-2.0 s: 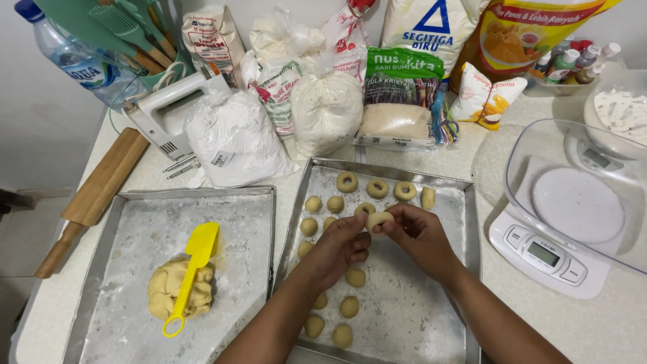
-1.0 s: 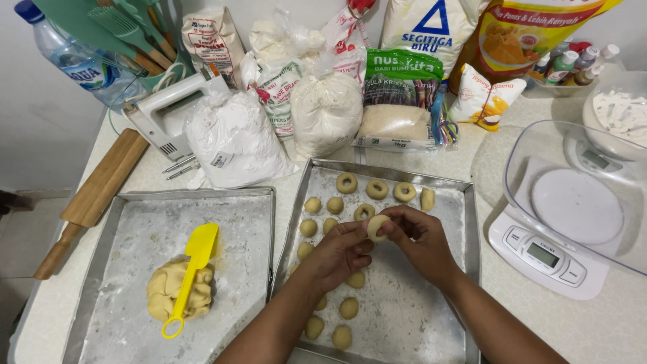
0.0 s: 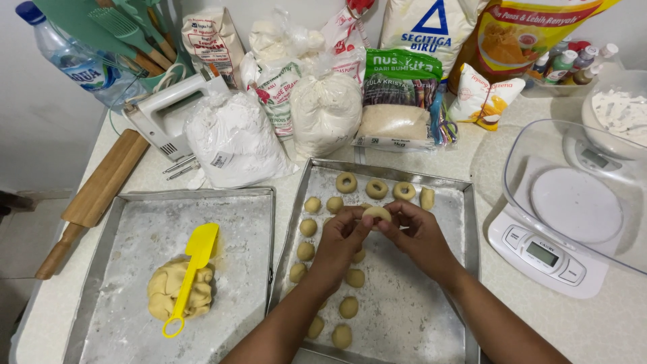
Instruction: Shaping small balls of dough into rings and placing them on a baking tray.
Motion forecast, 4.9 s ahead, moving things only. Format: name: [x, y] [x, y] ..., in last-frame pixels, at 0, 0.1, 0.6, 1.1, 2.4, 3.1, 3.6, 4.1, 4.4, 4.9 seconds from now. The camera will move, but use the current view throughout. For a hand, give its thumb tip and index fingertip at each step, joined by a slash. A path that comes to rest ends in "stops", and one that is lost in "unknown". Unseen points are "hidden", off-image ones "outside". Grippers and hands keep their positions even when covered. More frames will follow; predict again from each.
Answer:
dough ring: [377, 215] [381, 221] [378, 227] [383, 230] [377, 229] [381, 230] [377, 222] [378, 219] [372, 215] [345, 195]
left hand: [371, 209]/[380, 214] [377, 223]/[383, 227] [379, 227]/[377, 235] [380, 231]/[382, 240] [368, 214]/[374, 229] [361, 208]/[384, 226] [363, 207]/[369, 227] [381, 229]/[372, 223] [369, 214]/[372, 215] [345, 200]/[338, 190]
right hand: [379, 221]/[376, 217] [383, 214]/[376, 220] [377, 243]/[379, 239] [387, 246]/[385, 245] [388, 223]/[378, 234] [393, 215]/[384, 230] [378, 222]/[373, 218] [382, 219]/[379, 213] [379, 219]/[374, 219] [383, 216]/[383, 198]

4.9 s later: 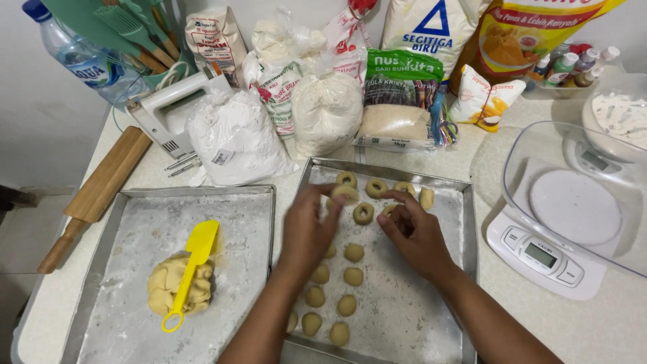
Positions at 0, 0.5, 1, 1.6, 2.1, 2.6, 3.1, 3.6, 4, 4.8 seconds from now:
dough ring: [344, 194] [324, 181] stops
dough ring: [363, 213] [363, 213] [363, 213] [363, 213] [367, 214] [372, 211] [375, 212] [376, 211] [385, 215] [390, 229]
dough ring: [389, 211] [389, 211] [389, 211] [389, 211] [390, 217] [392, 218] [400, 221] [401, 222] hidden hidden
left hand: [344, 200]/[336, 190] [320, 179]/[321, 173] [316, 171]/[319, 170] [341, 204]/[341, 194] [366, 229]/[360, 215] [368, 219]/[364, 212] [370, 224]/[368, 213] [370, 220]/[370, 211] [390, 228]/[371, 202] [388, 232]/[388, 236]
right hand: [381, 215]/[382, 198] [386, 214]/[383, 199] [387, 214]/[384, 199] [429, 188]/[424, 178] [401, 212]/[402, 207] [396, 216]/[404, 210] [406, 216]/[412, 213] [400, 206]/[403, 196] [387, 218]/[382, 197] [395, 230]/[382, 230]

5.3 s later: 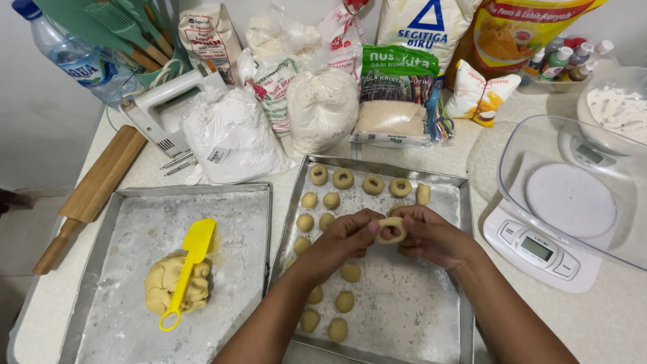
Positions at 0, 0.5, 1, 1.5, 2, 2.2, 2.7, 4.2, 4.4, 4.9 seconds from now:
dough ring: [390, 230] [389, 231] [379, 213] [377, 226] [380, 220] [380, 218] [379, 223] [383, 208] [366, 214] [369, 213]
left hand: [378, 222]/[388, 237] [378, 220]/[390, 235] [369, 206]/[379, 231] [364, 205]/[370, 229] [377, 218]/[390, 225] [374, 215]/[389, 220] [369, 211]/[376, 231] [333, 192]/[346, 194] [316, 192]/[333, 191] [340, 207]/[349, 206]
right hand: [401, 217]/[393, 231] [403, 217]/[395, 234] [381, 212]/[371, 205] [382, 215]/[371, 206] [390, 212]/[381, 203] [390, 213]/[379, 200] [384, 214]/[373, 206] [382, 208]/[385, 198] [362, 212]/[367, 207] [394, 196]/[387, 190]

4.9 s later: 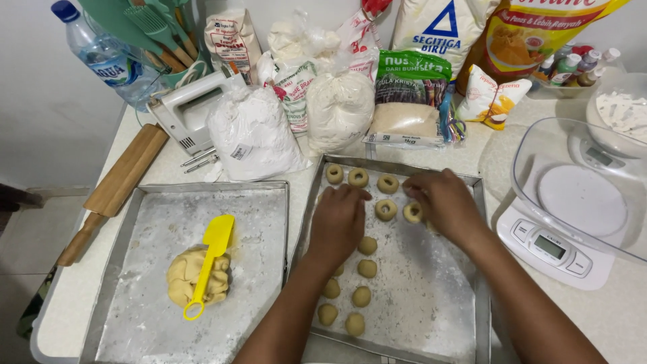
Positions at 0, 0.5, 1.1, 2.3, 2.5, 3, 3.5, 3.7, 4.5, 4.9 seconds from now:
dough ring: hidden [437, 222] [437, 222] [442, 188] [441, 191] hidden hidden hidden [447, 189] [447, 189]
oblong dough piece: [438, 190] [438, 190] [445, 190] [419, 269] stops
left hand: [359, 202]/[368, 200] [371, 228]/[382, 211] [365, 218]/[376, 207] [358, 211]/[371, 204] [358, 211]/[370, 204] [358, 212]/[370, 204] [357, 212]/[368, 205] [358, 212]/[369, 205] [345, 212]/[355, 197] [345, 212]/[352, 194]
right hand: [410, 192]/[403, 187] [450, 208]/[445, 199] [442, 205]/[438, 182] [444, 186]/[445, 182] [444, 186]/[446, 183] [425, 192]/[416, 184] [421, 197]/[415, 185] [422, 195]/[415, 184] [417, 220]/[414, 212] [414, 222]/[415, 213]

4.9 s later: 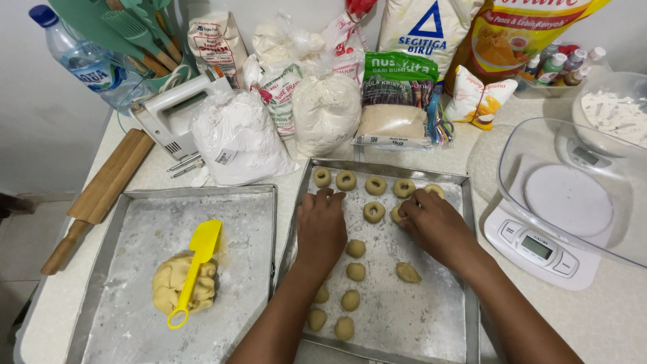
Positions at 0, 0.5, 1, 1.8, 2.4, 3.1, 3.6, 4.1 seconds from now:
small dough ball: hidden [340, 202] [377, 211] [373, 211] [378, 217] [383, 213] [391, 214] [378, 214]
left hand: [334, 215]/[341, 198] [337, 211]/[339, 196] [378, 218]/[375, 205] [372, 215]/[367, 210] [381, 218]/[379, 208] [382, 221]/[381, 213] [393, 228]/[386, 201] [379, 215]/[372, 211]
right hand: [403, 224]/[404, 215] [400, 216]/[399, 205] [373, 217]/[370, 195] [387, 211]/[377, 207] [383, 223]/[390, 214] [378, 225]/[382, 199] [390, 216]/[394, 202] [387, 216]/[383, 206]

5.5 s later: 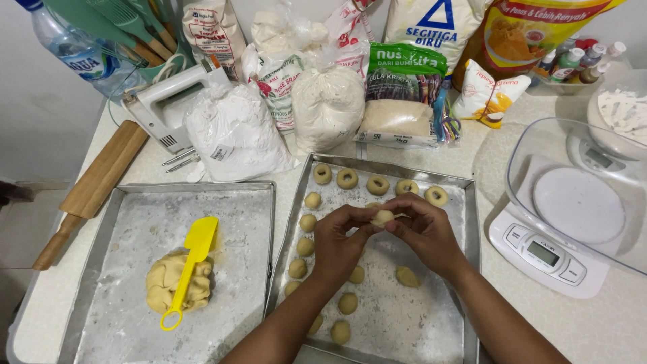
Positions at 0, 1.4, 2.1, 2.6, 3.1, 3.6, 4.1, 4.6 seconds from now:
left hand: [382, 223]/[376, 214] [374, 217]/[370, 217] [376, 218]/[374, 213] [374, 207]/[379, 211] [373, 214]/[371, 207] [379, 216]/[379, 217] [383, 216]/[385, 205] [376, 213]/[374, 211]

